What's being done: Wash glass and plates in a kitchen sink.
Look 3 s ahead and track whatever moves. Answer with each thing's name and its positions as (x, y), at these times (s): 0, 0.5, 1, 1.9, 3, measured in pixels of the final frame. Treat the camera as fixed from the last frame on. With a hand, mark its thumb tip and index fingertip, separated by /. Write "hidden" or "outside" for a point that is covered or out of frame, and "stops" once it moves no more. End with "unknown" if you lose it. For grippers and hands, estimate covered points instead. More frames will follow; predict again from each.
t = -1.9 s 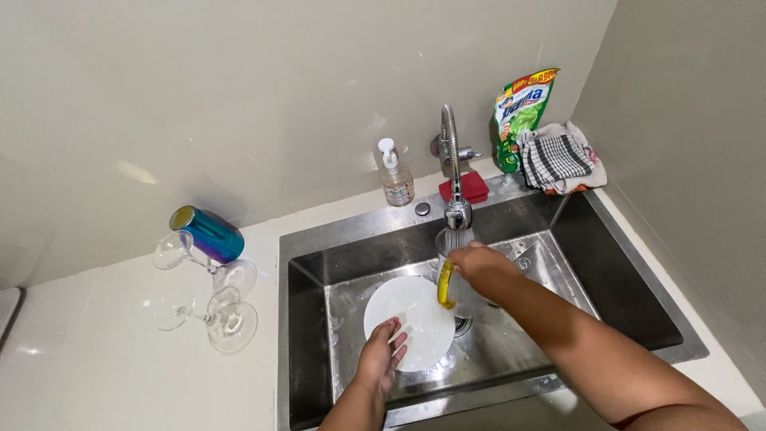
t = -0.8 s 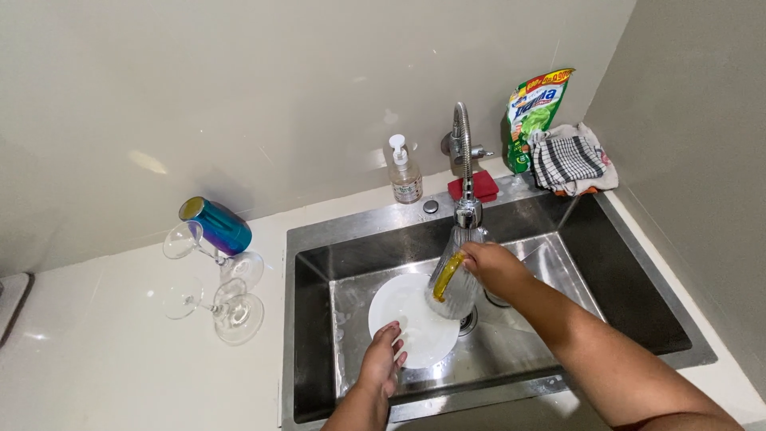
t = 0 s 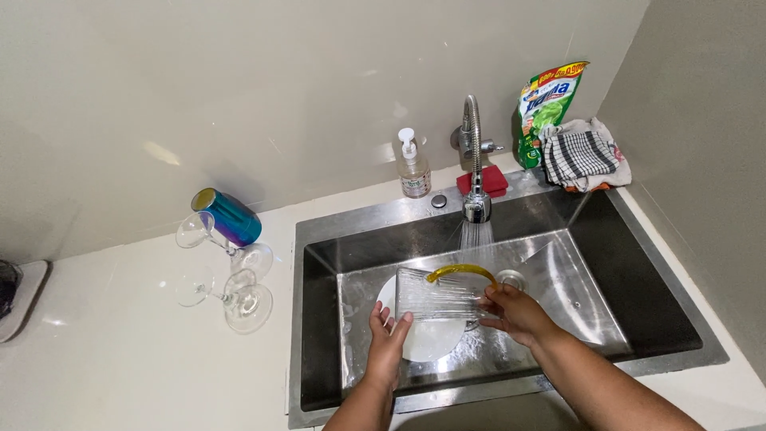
ribbed glass pitcher with yellow handle: (438, 298) (428, 286) (420, 292) (433, 307) (422, 258)
left hand: (404, 311)/(378, 304) (430, 317)/(389, 293) (444, 318)/(390, 282) (443, 350)/(399, 284) (360, 349)/(359, 338)
right hand: (489, 288)/(484, 294) (482, 295)/(474, 301) (470, 307)/(471, 298) (473, 315)/(466, 287) (427, 309)/(438, 303)

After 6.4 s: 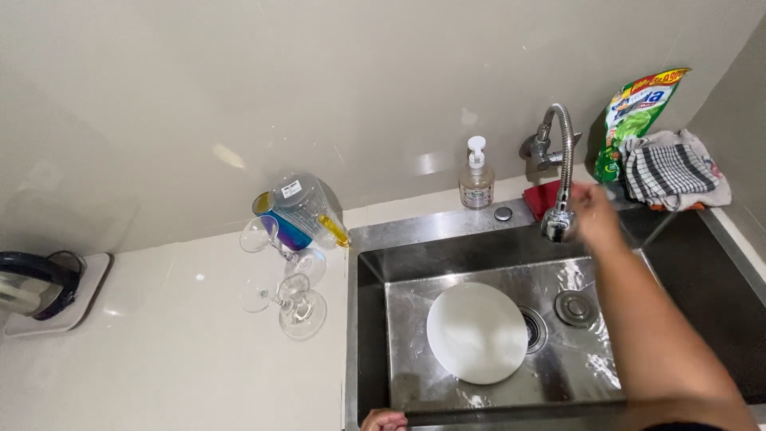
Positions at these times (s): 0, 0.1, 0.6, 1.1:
left hand: (405, 416)/(401, 412) (403, 422)/(400, 421) (408, 403)/(414, 400) (431, 384)/(433, 369)
right hand: (570, 198)/(573, 191) (570, 247)/(567, 244) (597, 315)/(600, 315) (636, 386)/(634, 352)

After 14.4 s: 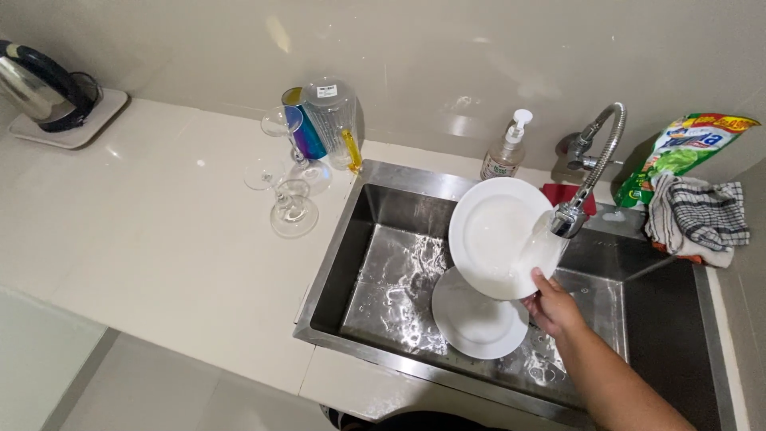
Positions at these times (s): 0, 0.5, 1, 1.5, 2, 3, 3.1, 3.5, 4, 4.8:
white plate: (505, 238) (492, 289) (513, 275) (511, 284) (527, 303) (514, 315) (523, 313) (507, 294) (493, 314) (556, 292)
right hand: (537, 268)/(523, 274) (539, 296)/(534, 306) (557, 301)/(549, 308) (553, 318)/(534, 323) (574, 332)/(568, 339) (571, 339)/(576, 328) (581, 335)/(591, 319) (562, 342)/(560, 335) (548, 310)/(533, 305) (607, 328)/(596, 317)

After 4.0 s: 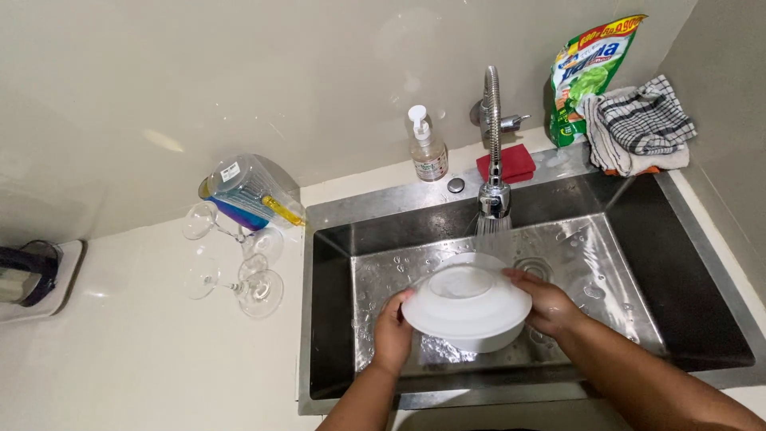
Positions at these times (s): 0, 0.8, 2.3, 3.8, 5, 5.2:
white plate: (466, 300) (514, 255) (456, 255) (517, 289) (496, 283) (512, 281)
left hand: (414, 312)/(414, 292) (451, 284)/(460, 283) (404, 252)/(421, 250) (469, 297)/(463, 278) (433, 277)/(433, 262) (449, 285)/(446, 262)
right hand: (516, 275)/(506, 273) (571, 273)/(564, 262) (443, 291)/(428, 262) (574, 274)/(571, 278) (558, 280)/(544, 278) (577, 284)/(561, 277)

